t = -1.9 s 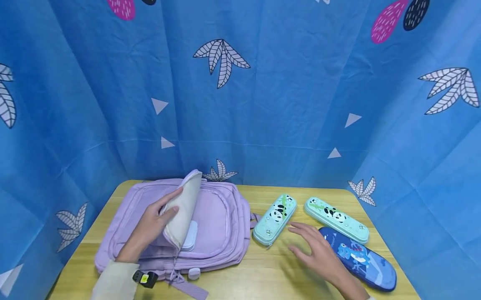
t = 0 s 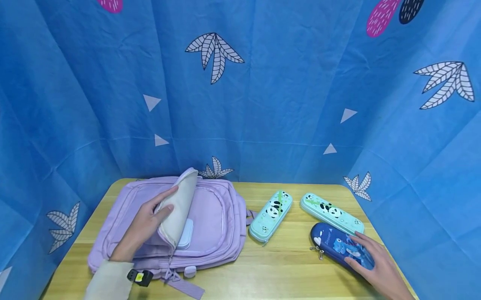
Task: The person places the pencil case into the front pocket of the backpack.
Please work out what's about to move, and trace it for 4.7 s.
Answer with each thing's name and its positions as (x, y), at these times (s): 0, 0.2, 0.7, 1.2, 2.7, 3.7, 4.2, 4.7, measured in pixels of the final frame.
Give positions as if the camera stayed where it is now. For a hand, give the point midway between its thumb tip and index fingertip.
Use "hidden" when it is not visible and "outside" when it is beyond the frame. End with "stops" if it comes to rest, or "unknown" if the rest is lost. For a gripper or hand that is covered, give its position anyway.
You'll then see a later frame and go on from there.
dark blue cartoon pencil case: (348, 251) (348, 251) (348, 251) (347, 253) (336, 249) (310, 234) (297, 228) (284, 221)
right hand: (346, 245) (350, 248) (355, 253) (358, 255) (347, 254) (321, 236) (308, 229) (296, 223)

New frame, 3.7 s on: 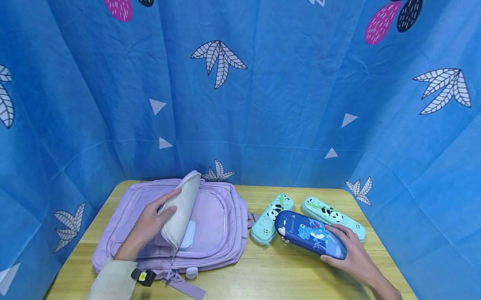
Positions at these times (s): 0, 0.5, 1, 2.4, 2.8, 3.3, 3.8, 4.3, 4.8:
dark blue cartoon pencil case: (310, 235) (298, 229) (285, 222) (249, 211) (243, 210) (236, 211) (229, 211) (224, 210) (219, 209)
right hand: (322, 239) (309, 232) (298, 225) (263, 213) (258, 212) (251, 213) (243, 213) (239, 211) (234, 210)

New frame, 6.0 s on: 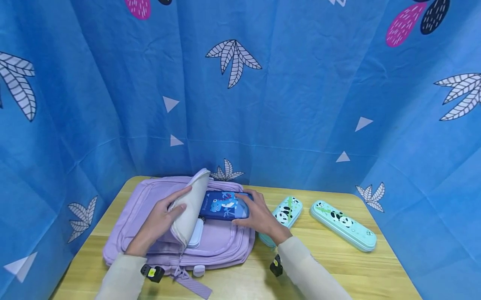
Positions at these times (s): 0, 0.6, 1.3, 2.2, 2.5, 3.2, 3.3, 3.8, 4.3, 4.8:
dark blue cartoon pencil case: (220, 206) (217, 204) (217, 205) (223, 205) (223, 205) (220, 205) (218, 205) (214, 204) (212, 205) (209, 204)
right hand: (235, 207) (232, 206) (230, 206) (251, 206) (251, 206) (247, 206) (245, 206) (236, 205) (230, 205) (223, 204)

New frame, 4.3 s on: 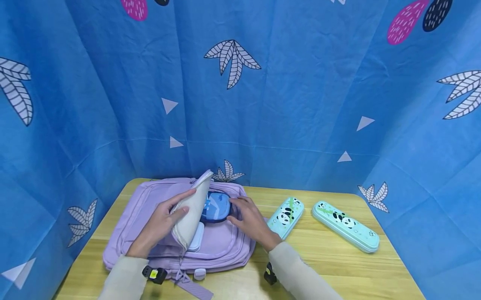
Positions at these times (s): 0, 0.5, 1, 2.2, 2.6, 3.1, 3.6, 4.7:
right hand: (230, 207) (223, 206) (220, 207) (217, 210) (217, 212) (227, 215) (249, 214) (283, 211)

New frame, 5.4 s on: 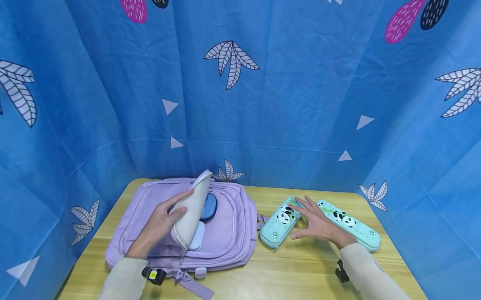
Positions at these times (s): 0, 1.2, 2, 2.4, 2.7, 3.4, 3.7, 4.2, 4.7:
mint green panda pencil case: (281, 223) (281, 223) (281, 223) (282, 224) (283, 222) (281, 220) (277, 219) (267, 220) (251, 220)
right hand: (291, 219) (285, 221) (284, 221) (285, 221) (287, 220) (286, 219) (282, 217) (272, 217) (257, 217)

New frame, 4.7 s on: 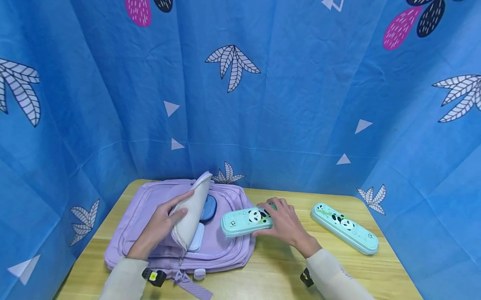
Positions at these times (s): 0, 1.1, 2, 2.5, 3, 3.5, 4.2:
mint green panda pencil case: (251, 220) (228, 226) (222, 229) (218, 229) (210, 228) (210, 228) (216, 228)
right hand: (256, 219) (236, 224) (232, 227) (228, 228) (219, 226) (220, 227) (238, 229)

